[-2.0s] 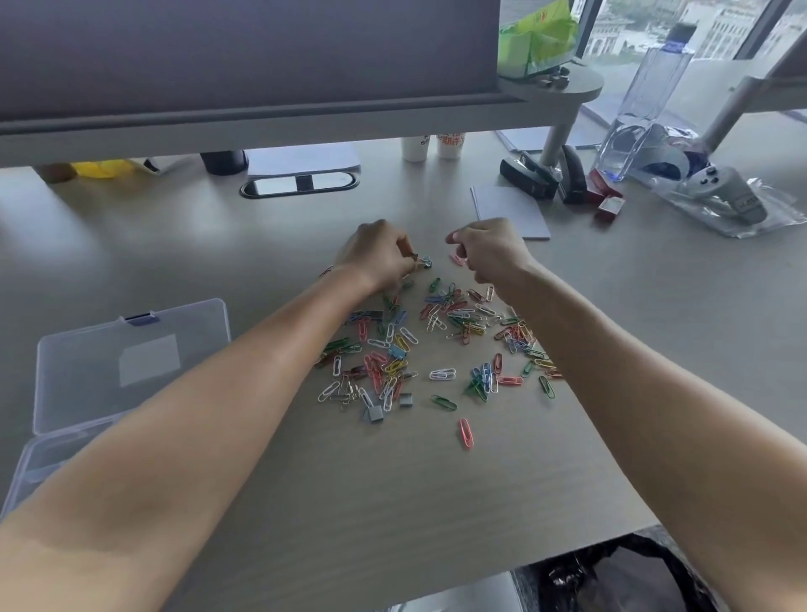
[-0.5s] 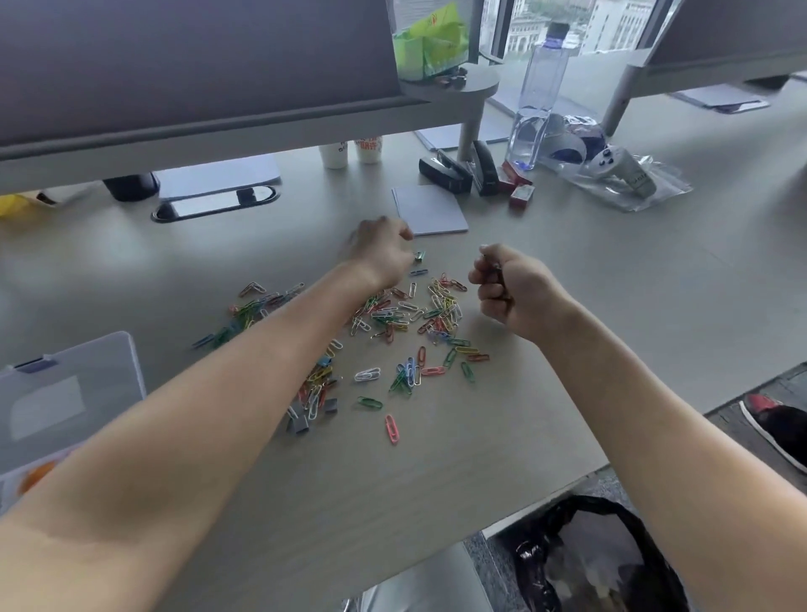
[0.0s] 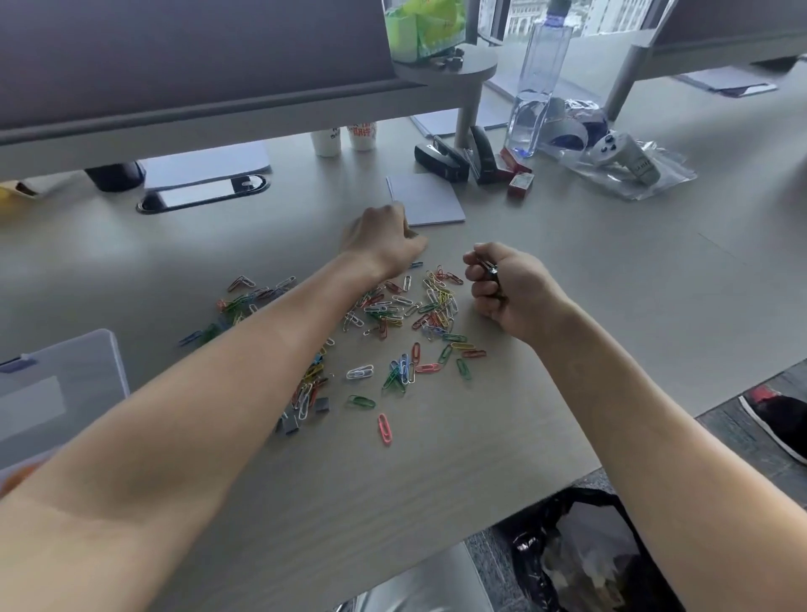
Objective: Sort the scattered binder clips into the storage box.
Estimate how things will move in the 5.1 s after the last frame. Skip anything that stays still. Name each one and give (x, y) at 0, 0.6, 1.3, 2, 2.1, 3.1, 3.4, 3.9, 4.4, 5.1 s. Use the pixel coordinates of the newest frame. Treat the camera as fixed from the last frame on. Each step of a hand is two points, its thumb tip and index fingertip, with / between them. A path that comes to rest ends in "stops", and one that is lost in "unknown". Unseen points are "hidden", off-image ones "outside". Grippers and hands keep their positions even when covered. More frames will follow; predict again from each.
handful of binder clips: (490, 274) (434, 335) hidden hidden hidden (305, 455) (303, 458) hidden hidden hidden
yellow binder clip: hidden hidden hidden hidden hidden hidden (278, 540) (278, 540) (246, 576) outside
green binder clip: hidden hidden hidden hidden hidden hidden hidden hidden (336, 511) (80, 510)
left hand: (418, 235)/(404, 234) (270, 315)/(253, 331) (170, 410)/(193, 395) (202, 424)/(228, 432) (205, 424)/(231, 432) (226, 437)/(254, 439) (209, 462)/(244, 436) (248, 569)/(270, 498) (249, 589)/(234, 573) outside
right hand: (475, 251)/(468, 261) (403, 301)/(392, 313) (295, 318)/(278, 338) (313, 354)/(290, 337) (311, 356)/(284, 347) (291, 461)/(299, 465) (292, 469)/(282, 432) (342, 489)/(335, 465) (341, 521)/(340, 506) (100, 501)/(106, 492)

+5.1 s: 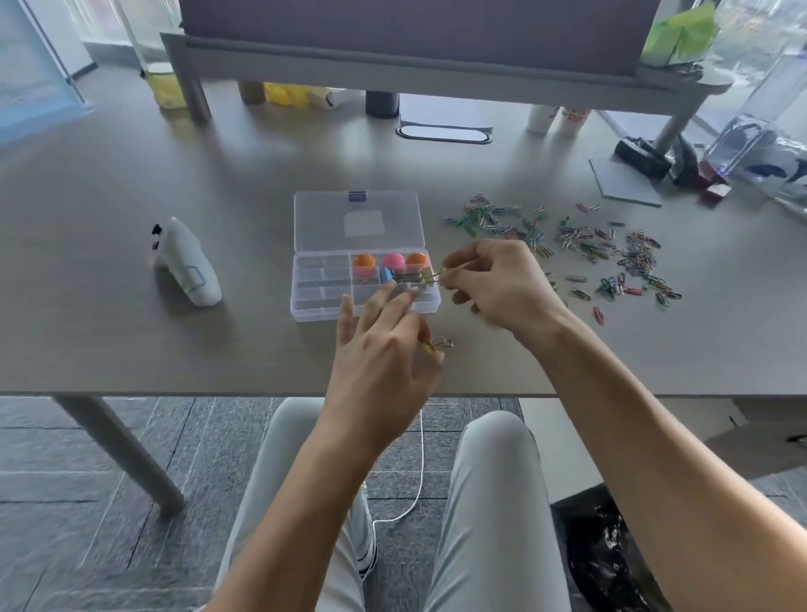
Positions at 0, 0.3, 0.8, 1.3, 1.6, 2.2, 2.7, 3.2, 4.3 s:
yellow binder clip: (436, 346) (428, 352) (425, 357) (424, 355) (424, 353) (422, 289) (426, 298) (428, 299) hidden
green binder clip: (429, 276) (423, 283) (419, 295) (418, 296) (419, 296) hidden hidden hidden hidden
left hand: (436, 351)/(425, 347) (430, 357)/(422, 344) (429, 361)/(419, 352) (428, 361)/(418, 353) (428, 360)/(419, 352) (418, 295)/(414, 282) (414, 310)/(421, 301) (412, 321)/(420, 302) (482, 328)/(477, 302)
right hand: (443, 275)/(447, 271) (430, 275)/(435, 278) (432, 285)/(434, 288) (428, 291)/(434, 288) (426, 289)/(434, 289) (503, 272)/(507, 300) (522, 314)/(526, 310) (524, 327)/(523, 318) (525, 311)/(538, 309)

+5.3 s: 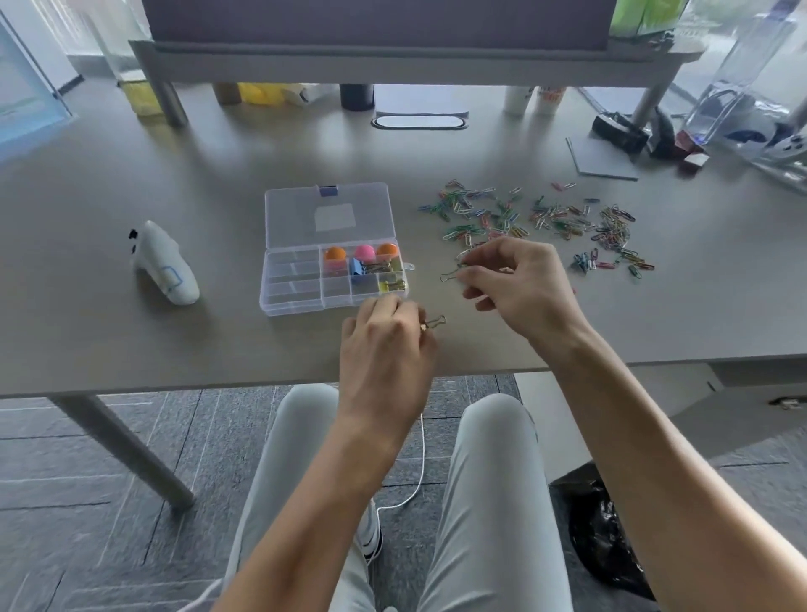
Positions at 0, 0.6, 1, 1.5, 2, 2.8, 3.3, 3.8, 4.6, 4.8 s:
yellow binder clip: (430, 324) (398, 326) (398, 332) (398, 332) (399, 330) (390, 321) (359, 285) stops
green binder clip: (454, 273) (396, 278) stops
left hand: (421, 325)/(420, 327) (390, 331)/(385, 321) (393, 336)/(389, 331) (394, 335)/(389, 330) (394, 334)/(390, 330) (386, 324)/(382, 310) (356, 287)/(353, 272) (343, 303)/(341, 280) (345, 318)/(346, 286) (347, 317)/(342, 284)
right hand: (462, 270)/(465, 266) (404, 264)/(406, 266) (400, 272)/(402, 277) (390, 273)/(400, 276) (402, 278)/(399, 276) (404, 267)/(409, 272) (412, 257)/(417, 276) (378, 268)/(388, 270) (365, 279)/(380, 279) (373, 271)/(382, 271)

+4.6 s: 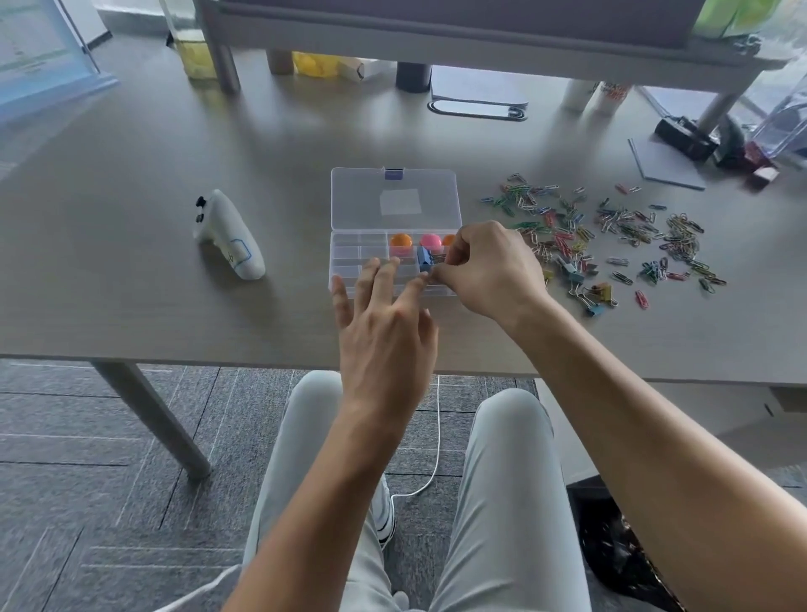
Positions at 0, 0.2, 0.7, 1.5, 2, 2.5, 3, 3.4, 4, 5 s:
yellow binder clip: (603, 291) (603, 291) (606, 292) (611, 292) (664, 286) (638, 274) (468, 260) (436, 268) (431, 275) (436, 276)
blue binder clip: (593, 308) (593, 308) (593, 308) (593, 308) (593, 307) (573, 308) (455, 323) (441, 327) stops
left hand: (416, 308)/(418, 275) (419, 307)/(414, 273) (503, 305)/(490, 274) (586, 307)/(589, 282) (606, 303)/(609, 295) (592, 313)/(570, 307) (464, 331)/(450, 323) (444, 333)/(432, 322) (444, 333)/(432, 326) (444, 336)/(436, 329)
right hand: (434, 270)/(452, 271) (444, 262)/(456, 263) (559, 284)/(567, 290) (607, 298)/(610, 281) (658, 295)/(661, 283) (637, 282)/(634, 274) (472, 258)/(479, 254) (440, 258)/(442, 257) (438, 259)/(444, 262) (450, 264)/(448, 268)

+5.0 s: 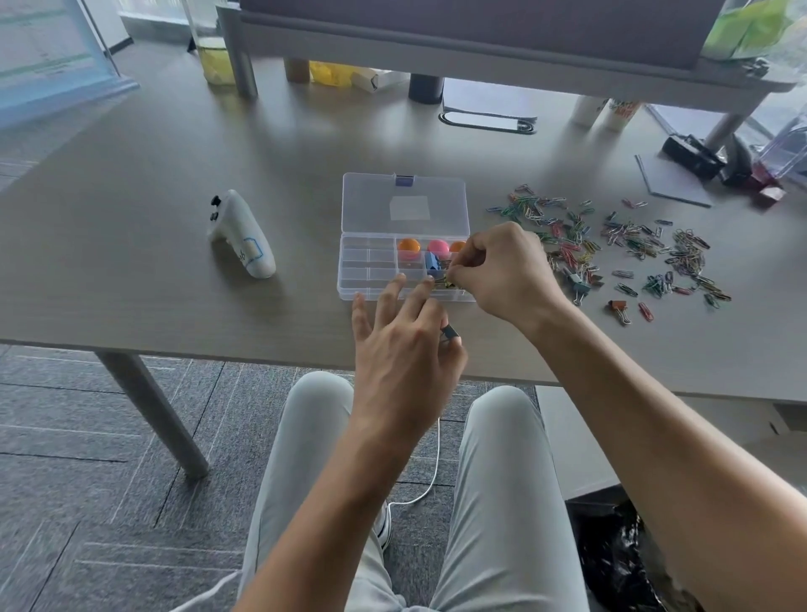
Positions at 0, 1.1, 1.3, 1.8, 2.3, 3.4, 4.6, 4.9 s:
blue binder clip: (449, 333) (451, 288) (465, 276) (459, 272) (442, 276) (451, 279) hidden hidden
left hand: (450, 340)/(442, 333) (451, 296)/(440, 281) (467, 279)/(454, 267) (444, 286)/(425, 263) (433, 308)/(420, 272) (445, 308)/(428, 279) (566, 287)/(541, 282) (562, 282)/(544, 280)
right hand: (457, 270)/(456, 273) (475, 268)/(477, 271) (472, 263)/(471, 264) (469, 263)/(463, 262) (455, 272)/(453, 270) (475, 280)/(459, 279) (628, 297)/(638, 292) (621, 298)/(628, 293)

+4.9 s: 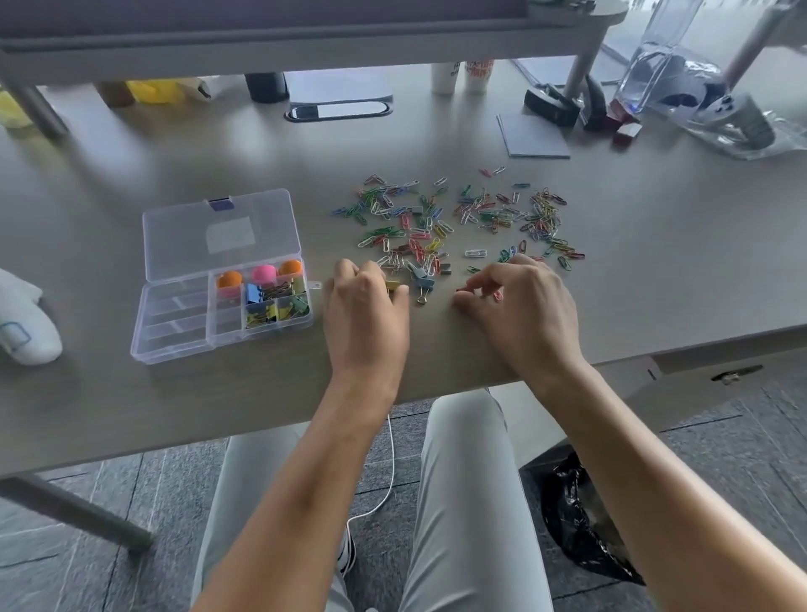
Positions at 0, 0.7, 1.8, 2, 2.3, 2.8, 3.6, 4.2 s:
red-orange binder clip: (460, 291) (388, 301) (207, 331) (205, 330) (208, 329) (208, 330) (215, 329) hidden
yellow binder clip: (393, 286) (316, 354) (222, 391) (222, 392) (219, 391) (225, 391) (224, 388) (227, 311)
left hand: (398, 284)/(381, 284) (320, 352)/(319, 342) (221, 395)/(223, 390) (218, 394)/(221, 390) (216, 396)/(222, 391) (223, 396)/(223, 389) (225, 394)/(221, 390) (227, 321)/(228, 299)
right hand: (459, 287)/(471, 278) (399, 291)/(389, 283) (217, 311)/(222, 315) (220, 312)/(230, 315) (224, 313)/(234, 313) (232, 316)/(235, 312) (237, 309)/(234, 306) (350, 284)/(359, 285)

